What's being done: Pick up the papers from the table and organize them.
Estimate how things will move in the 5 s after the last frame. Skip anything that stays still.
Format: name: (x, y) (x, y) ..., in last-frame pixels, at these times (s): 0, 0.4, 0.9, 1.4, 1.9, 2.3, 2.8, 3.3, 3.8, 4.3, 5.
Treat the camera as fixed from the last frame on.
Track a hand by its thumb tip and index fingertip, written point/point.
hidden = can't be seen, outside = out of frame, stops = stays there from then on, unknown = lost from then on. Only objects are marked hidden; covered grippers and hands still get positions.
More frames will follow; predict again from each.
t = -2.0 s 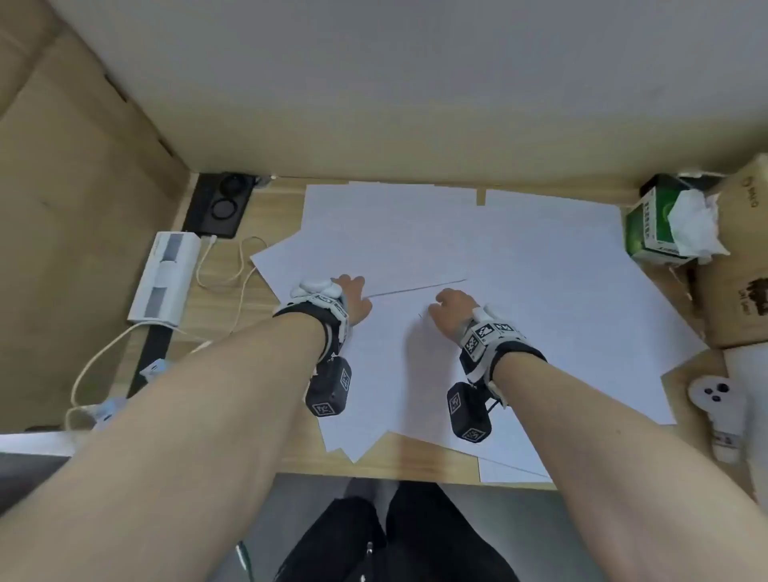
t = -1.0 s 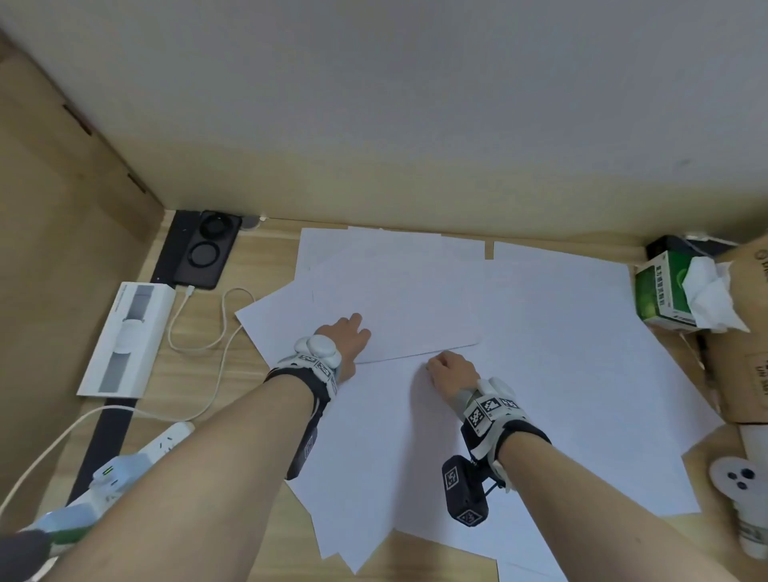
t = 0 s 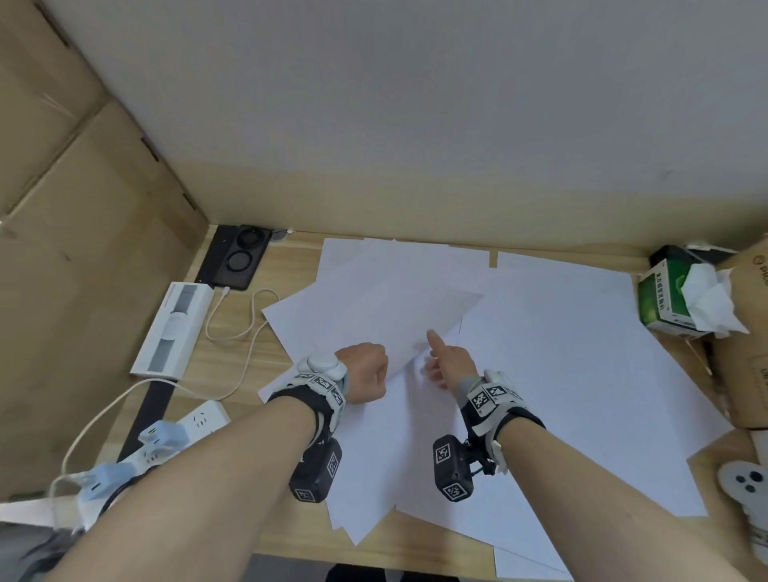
stack of white paper: (386, 318) (393, 383) (335, 413) (318, 413) (345, 405) (379, 386) (407, 402) (408, 372) (430, 346) (436, 354) (456, 357)
white paper sheet: hidden hidden hidden hidden (425, 403) (507, 352) (421, 404) hidden hidden hidden hidden
white paper sheet: (310, 322) (310, 322) (310, 322) (310, 322) (310, 322) (310, 322) (310, 322) (310, 322) (310, 322) (342, 316) (361, 267)
left hand: (377, 381)/(377, 382) (349, 369)/(332, 365) (280, 411)/(280, 402) (274, 416)/(273, 415) (304, 406)/(300, 402) (332, 383)/(335, 381) (382, 376)/(374, 382) (371, 375)/(370, 369) (363, 315)/(363, 312) (337, 308)/(319, 291) (320, 267)/(320, 272)
right hand: (428, 331)/(424, 363) (438, 379)/(446, 378) (407, 387)/(410, 386) (393, 415)/(421, 390) (444, 384)/(447, 397) (568, 385)/(561, 379) (463, 409)/(468, 422) (446, 384)/(459, 391) (465, 344)/(469, 348) (468, 348)/(472, 350) (499, 359)/(498, 365)

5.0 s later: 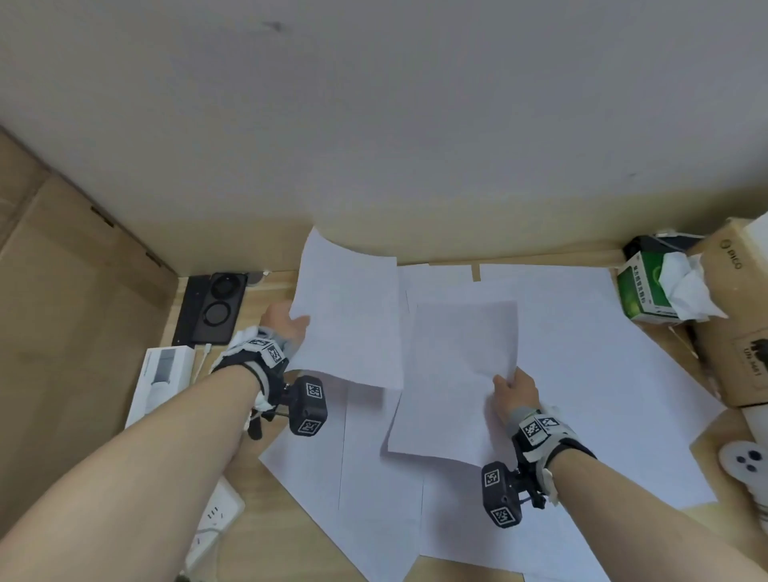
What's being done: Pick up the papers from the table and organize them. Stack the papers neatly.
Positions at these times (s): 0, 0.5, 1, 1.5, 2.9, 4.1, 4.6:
stack of white paper: (456, 382) (432, 389) (419, 398) (443, 389) (409, 392) (398, 385) (434, 390)
white paper sheet: hidden hidden hidden (568, 411) (551, 401) hidden hidden
left hand: (305, 315)/(306, 319) (388, 394)/(384, 384) (398, 402)/(389, 405) (407, 399)/(398, 397) (364, 378)/(370, 383) (365, 392)/(347, 388) (394, 393)/(393, 392)
right hand: (499, 380)/(498, 384) (481, 389)/(473, 393) (477, 404)/(462, 392) (565, 432)/(607, 435) (626, 408)/(637, 395) (498, 394)/(524, 382) (553, 415)/(584, 410)

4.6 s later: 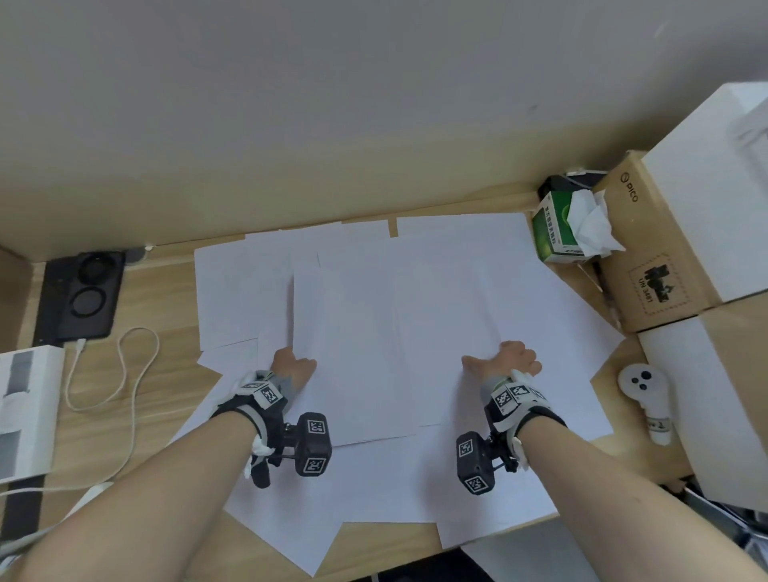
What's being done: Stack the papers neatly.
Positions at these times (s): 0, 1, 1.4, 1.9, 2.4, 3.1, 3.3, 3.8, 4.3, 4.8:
stack of white paper: (350, 356) (348, 356) (341, 344) (372, 322) (395, 334) (392, 333) (394, 333) (359, 357) (358, 349) (424, 392)
white paper sheet: (450, 344) (358, 351) hidden hidden hidden hidden hidden hidden hidden hidden
white paper sheet: hidden hidden hidden (285, 367) (294, 370) (267, 314) (283, 307) hidden hidden hidden
left hand: (308, 365)/(304, 366) (300, 317)/(307, 341) (295, 360)/(298, 347) (263, 346)/(257, 344) (268, 352)/(262, 355) (204, 267)/(206, 262) (213, 268)/(214, 264) (302, 327)/(302, 329) (261, 336)/(269, 334) (306, 402)/(310, 401)
right hand: (472, 365)/(501, 355) (400, 370)/(405, 372) (376, 344)/(401, 326) (407, 314)/(415, 314) (429, 325)/(435, 323) (423, 321)/(429, 322) (423, 324)/(429, 324) (404, 310)/(401, 330) (397, 332)/(398, 335) (468, 386)/(467, 392)

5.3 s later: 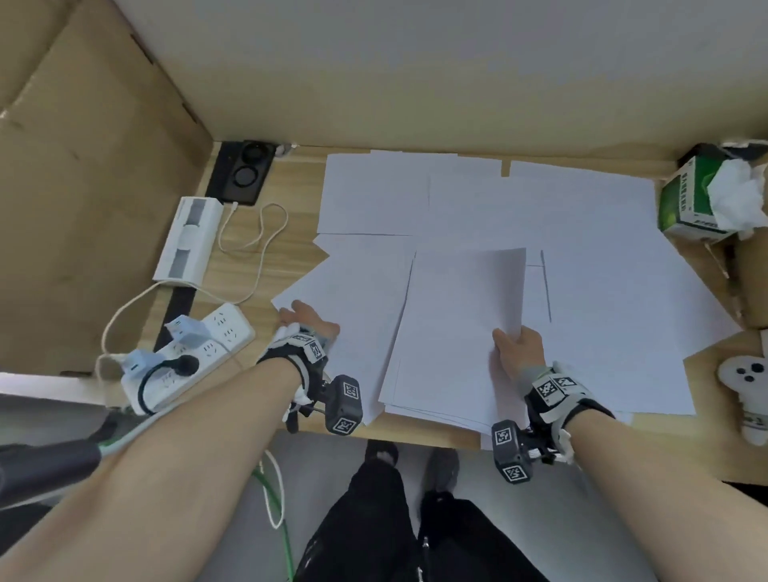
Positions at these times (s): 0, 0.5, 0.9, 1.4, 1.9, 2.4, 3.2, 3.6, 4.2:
stack of white paper: (456, 338) (435, 339) (444, 322) (431, 326) (418, 244) (408, 181) (397, 205) (373, 280) (354, 295)
white paper sheet: (346, 324) (348, 317) (334, 251) hidden hidden hidden hidden hidden hidden
left hand: (336, 325)/(308, 310) (317, 326)/(314, 321) (282, 244)/(285, 246) (382, 306)/(380, 299) (395, 265)/(386, 249) (378, 190)/(370, 178) (370, 202)/(366, 203) (345, 281)/(334, 280) (317, 289)/(318, 295)
right hand: (498, 336)/(499, 348) (476, 335)/(475, 341) (493, 317)/(496, 321) (474, 295)/(471, 320) (453, 254)/(457, 247) (439, 195)/(446, 174) (429, 196)/(437, 195) (464, 303)/(476, 282) (480, 300)/(477, 290)

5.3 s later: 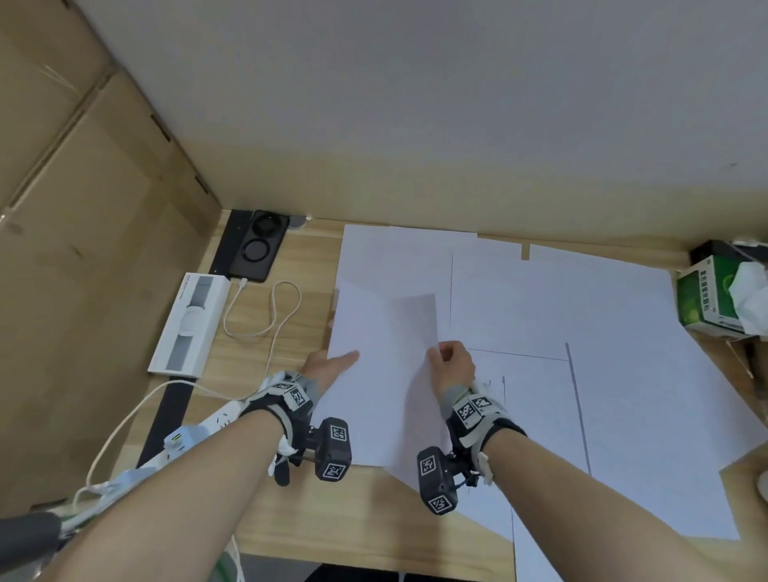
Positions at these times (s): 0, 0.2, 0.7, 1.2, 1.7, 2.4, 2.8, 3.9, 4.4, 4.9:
stack of white paper: (374, 378) (389, 376) (478, 367) (539, 413) (529, 405) (521, 409) (529, 418) (471, 432) (487, 433) (533, 340)
white paper sheet: hidden hidden (656, 423) (664, 448) (652, 412) (541, 408) hidden hidden hidden hidden
white paper sheet: hidden hidden (629, 547) (629, 547) (629, 547) (629, 547) (629, 547) (637, 485) hidden hidden
left hand: (352, 353)/(341, 362) (356, 358)/(356, 346) (447, 344)/(447, 350) (498, 384)/(504, 393) (479, 379)/(489, 387) (480, 353)/(462, 365) (501, 415)/(494, 411) (433, 424)/(422, 420) (444, 433)/(442, 417) (468, 368)/(481, 341)
right hand: (436, 348)/(437, 352) (440, 350)/(442, 356) (610, 408)/(611, 407) (670, 467)/(714, 464) (714, 467)/(713, 474) (582, 442)/(588, 450) (593, 424)/(592, 444) (685, 447)/(672, 439) (533, 424)/(544, 414) (562, 371)/(563, 358)

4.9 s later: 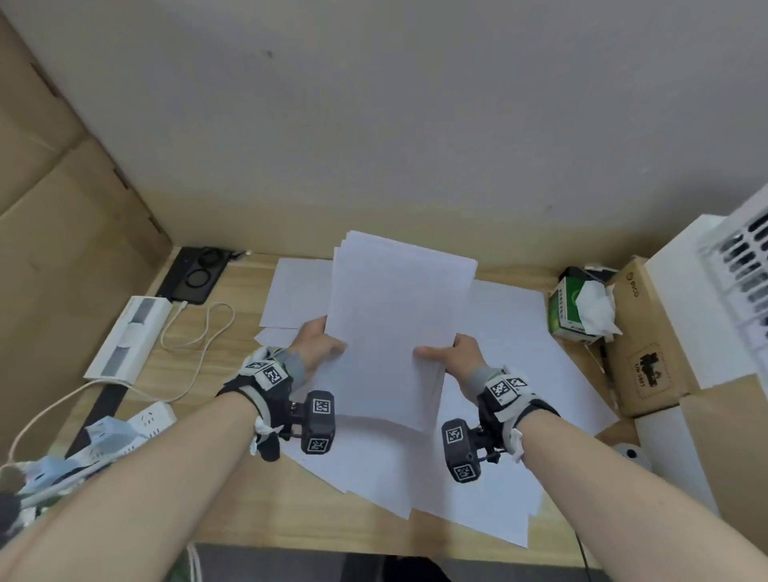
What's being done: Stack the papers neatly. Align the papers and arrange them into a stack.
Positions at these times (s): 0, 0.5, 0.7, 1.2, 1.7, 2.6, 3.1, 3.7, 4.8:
stack of white paper: (394, 330) (395, 335) (389, 334) (404, 329) (405, 363) (398, 363) (391, 372) (332, 392) (370, 296)
white paper sheet: (302, 292) (302, 292) (302, 292) (302, 292) (325, 298) (307, 386) (301, 411) (294, 413) hidden
left hand: (342, 352)/(353, 331) (359, 337)/(358, 324) (356, 332)/(353, 324) (333, 324)/(328, 318) (310, 335)/(322, 309) (343, 350)/(327, 365) (286, 389)/(250, 372) (301, 387)/(265, 383) (343, 308)/(340, 292)
right hand: (416, 353)/(423, 346) (419, 336)/(424, 326) (414, 335)/(417, 328) (431, 325)/(435, 333) (430, 357)/(435, 365) (420, 355)/(426, 359) (410, 363)/(416, 365) (344, 372)/(357, 373) (390, 311)/(397, 295)

